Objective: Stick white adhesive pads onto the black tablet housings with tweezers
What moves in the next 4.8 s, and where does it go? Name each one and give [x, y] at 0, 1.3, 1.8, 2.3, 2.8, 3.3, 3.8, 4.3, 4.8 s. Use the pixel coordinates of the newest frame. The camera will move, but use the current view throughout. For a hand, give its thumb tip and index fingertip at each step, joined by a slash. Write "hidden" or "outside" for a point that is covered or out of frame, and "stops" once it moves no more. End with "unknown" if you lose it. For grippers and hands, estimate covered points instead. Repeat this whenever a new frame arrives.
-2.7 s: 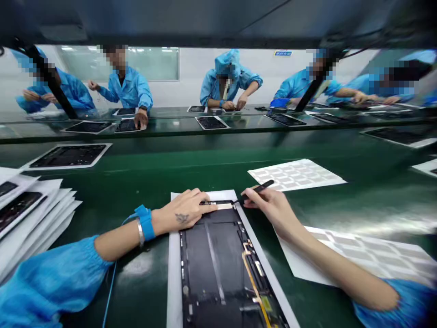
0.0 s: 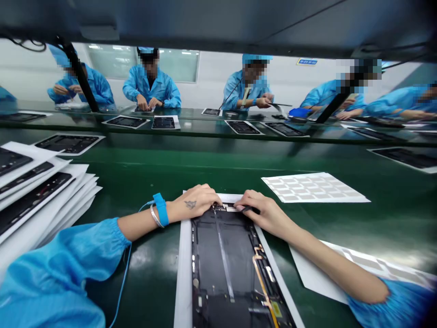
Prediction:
black tweezers: [247, 209] [255, 191] [246, 203] stops
black tablet housing on white liner: [231, 269] [204, 145] [132, 137] stops
left hand: [214, 201]/[221, 206] [179, 141]/[175, 133] [240, 210]/[246, 195] stops
right hand: [239, 206]/[232, 210] [250, 190]/[244, 192] [245, 204]/[234, 199] [245, 205]/[234, 201] stops

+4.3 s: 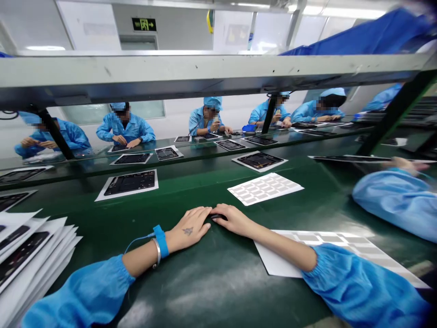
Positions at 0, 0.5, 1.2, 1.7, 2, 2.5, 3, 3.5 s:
black tweezers: [218, 216] [218, 217] [218, 217] hidden hidden hidden [387, 244] [310, 221]
black tablet housing on white liner: [259, 161] [259, 161] [259, 161] [243, 163] [244, 164] [206, 193] [207, 274] [210, 299]
left hand: [209, 225]/[213, 211] [209, 226]/[213, 212] [210, 227]/[213, 212] [209, 225]/[214, 211] [210, 226]/[215, 215] [197, 209]/[203, 199] outside/[219, 326] [279, 247]/[290, 242]
right hand: [215, 219]/[205, 215] [215, 219]/[205, 218] [215, 220]/[206, 219] [232, 172]/[233, 167] [233, 173]/[234, 168] [220, 202]/[215, 205] [365, 216]/[343, 239] [304, 218]/[297, 224]

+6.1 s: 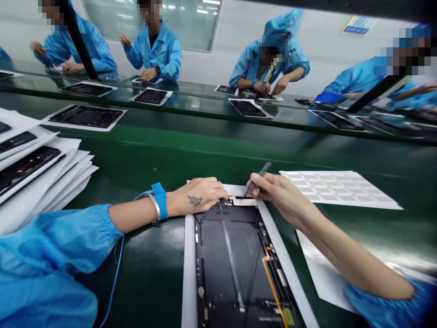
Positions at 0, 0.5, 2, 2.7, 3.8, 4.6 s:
black tweezers: [257, 179] [257, 180] [270, 187] [263, 199] [285, 192] [234, 200]
left hand: [221, 197]/[224, 202] [222, 196]/[224, 202] [219, 196]/[230, 202] [218, 196]/[229, 202] [221, 198]/[238, 205] [217, 197]/[223, 204]
right hand: [248, 174]/[253, 190] [248, 175]/[255, 192] [255, 183]/[253, 194] [252, 197]/[245, 201] [273, 187]/[269, 196] [241, 201]/[236, 207]

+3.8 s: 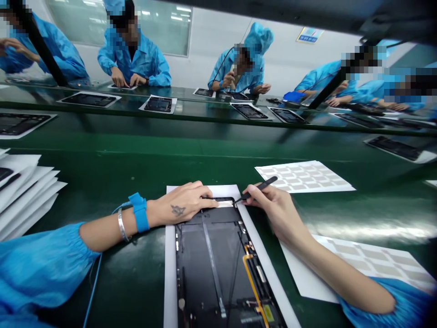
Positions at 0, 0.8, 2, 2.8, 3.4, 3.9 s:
black tweezers: [257, 190] [214, 202] [247, 214] [230, 210] [276, 177] [268, 175]
black tablet housing on white liner: [222, 266] [222, 266] [222, 266] [222, 266] [208, 228] [169, 127]
left hand: [201, 202]/[218, 206] [197, 201]/[204, 208] [200, 203]/[209, 206] [200, 203]/[210, 207] [186, 161]/[182, 165] [144, 114]/[136, 109]
right hand: [246, 185]/[245, 194] [220, 202]/[216, 209] [241, 211]/[226, 210] [226, 209]/[212, 208] [268, 168]/[256, 175] [262, 167]/[253, 175]

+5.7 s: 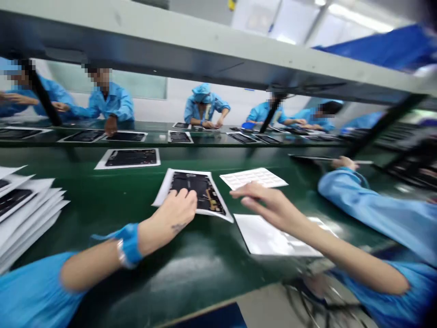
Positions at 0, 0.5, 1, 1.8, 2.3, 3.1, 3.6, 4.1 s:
black tweezers: hidden [357, 216] [324, 226] [303, 224] [304, 226] [205, 187] stops
black tablet housing on white liner: [193, 193] [187, 257] [187, 257] [187, 257] [187, 257] [197, 262] [198, 266] [198, 266]
white adhesive pad: hidden hidden hidden hidden [282, 231] [197, 206] stops
white backing sheet of adhesive pads: [283, 236] [283, 236] [283, 236] [283, 236] [270, 227] stops
left hand: [189, 204]/[195, 201] [260, 277]/[264, 250] [257, 245]/[264, 240] [270, 260]/[281, 248] [268, 261]/[282, 250] [178, 207]/[186, 209] stops
right hand: [240, 199]/[230, 199] [350, 209]/[330, 211] [318, 220]/[303, 225] [290, 220]/[290, 235] [296, 218]/[294, 229] [197, 184]/[200, 194] [196, 186]/[203, 197] [196, 186]/[203, 198]

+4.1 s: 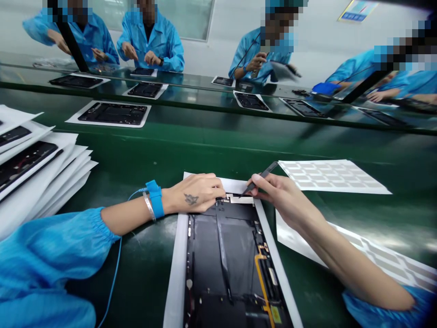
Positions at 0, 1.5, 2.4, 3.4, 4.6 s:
black tweezers: [259, 179] [255, 190] [283, 188] [284, 189] [257, 217]
left hand: [215, 194]/[220, 199] [214, 194]/[225, 198] [219, 198]/[232, 201] [232, 202]/[250, 199] [216, 198]/[217, 201]
right hand: [249, 173]/[253, 189] [244, 189]/[239, 194] [273, 184]/[266, 191] [270, 187]/[259, 187] [250, 216]/[235, 207]

